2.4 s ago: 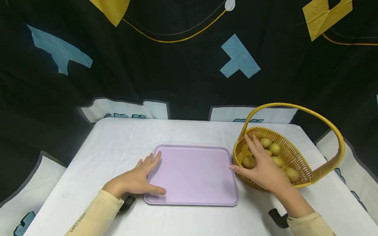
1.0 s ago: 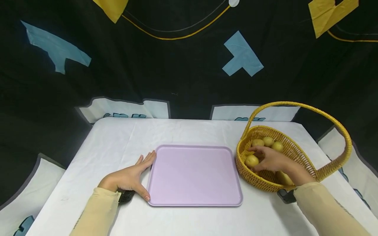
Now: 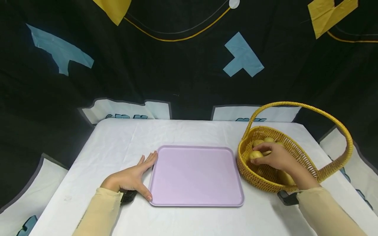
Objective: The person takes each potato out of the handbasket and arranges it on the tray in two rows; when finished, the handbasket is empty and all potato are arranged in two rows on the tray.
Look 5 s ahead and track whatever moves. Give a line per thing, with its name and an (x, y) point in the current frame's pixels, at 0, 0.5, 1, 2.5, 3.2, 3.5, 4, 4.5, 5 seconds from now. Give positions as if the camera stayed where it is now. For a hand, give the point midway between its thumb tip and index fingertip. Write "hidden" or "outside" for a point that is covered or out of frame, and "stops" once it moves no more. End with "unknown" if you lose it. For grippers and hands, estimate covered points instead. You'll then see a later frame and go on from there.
round yellow potato: (256, 157) (256, 149) (233, 149) (171, 156) stops
right hand: (246, 155) (247, 148) (225, 148) (164, 154) (163, 153) (163, 154) (170, 153) (188, 156) (211, 157)

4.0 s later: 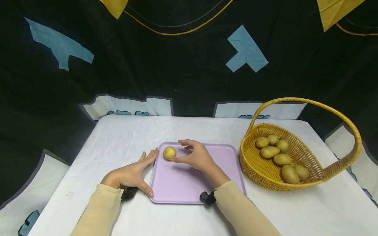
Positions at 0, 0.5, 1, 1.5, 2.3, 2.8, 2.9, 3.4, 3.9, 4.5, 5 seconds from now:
right hand: (171, 150) (190, 154) (213, 155) (240, 145) (252, 137) (253, 139) (252, 139) (250, 142) (246, 144) (251, 138) (254, 134)

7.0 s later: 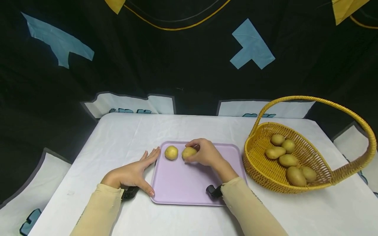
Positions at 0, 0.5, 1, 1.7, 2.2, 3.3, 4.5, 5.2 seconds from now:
right hand: (181, 154) (180, 154) (182, 154) (202, 151) (230, 152) (264, 146) (260, 152) (259, 150)

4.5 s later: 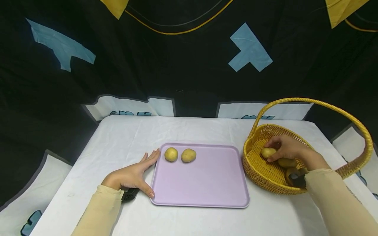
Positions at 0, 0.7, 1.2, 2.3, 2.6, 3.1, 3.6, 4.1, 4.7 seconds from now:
long yellow potato: (270, 153) (270, 151) (270, 148) (264, 144) (255, 146) (230, 147) (216, 153) (210, 158) (209, 158)
right hand: (259, 153) (258, 151) (259, 148) (255, 144) (245, 146) (221, 148) (206, 154) (204, 158) (204, 156)

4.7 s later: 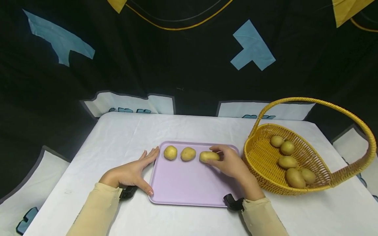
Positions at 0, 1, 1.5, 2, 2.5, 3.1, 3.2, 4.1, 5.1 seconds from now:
large brownish potato: (295, 178) (295, 178) (295, 178) (295, 178) (295, 178) (295, 178) (295, 178) (295, 178) (288, 177)
right hand: (204, 155) (204, 156) (206, 155) (214, 151) (233, 148) (235, 149) (237, 150) (279, 172) (278, 176)

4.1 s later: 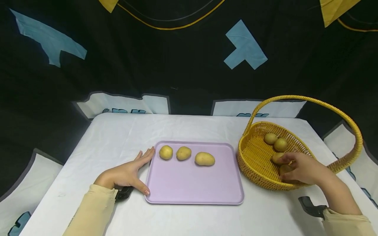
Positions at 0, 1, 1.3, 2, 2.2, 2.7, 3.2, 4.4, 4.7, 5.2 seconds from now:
large brownish potato: (287, 173) (281, 173) (282, 172) (274, 160) (269, 155) (251, 152) (238, 153) (222, 160) stops
right hand: (272, 169) (272, 173) (272, 171) (261, 158) (257, 153) (242, 149) (228, 151) (214, 159) stops

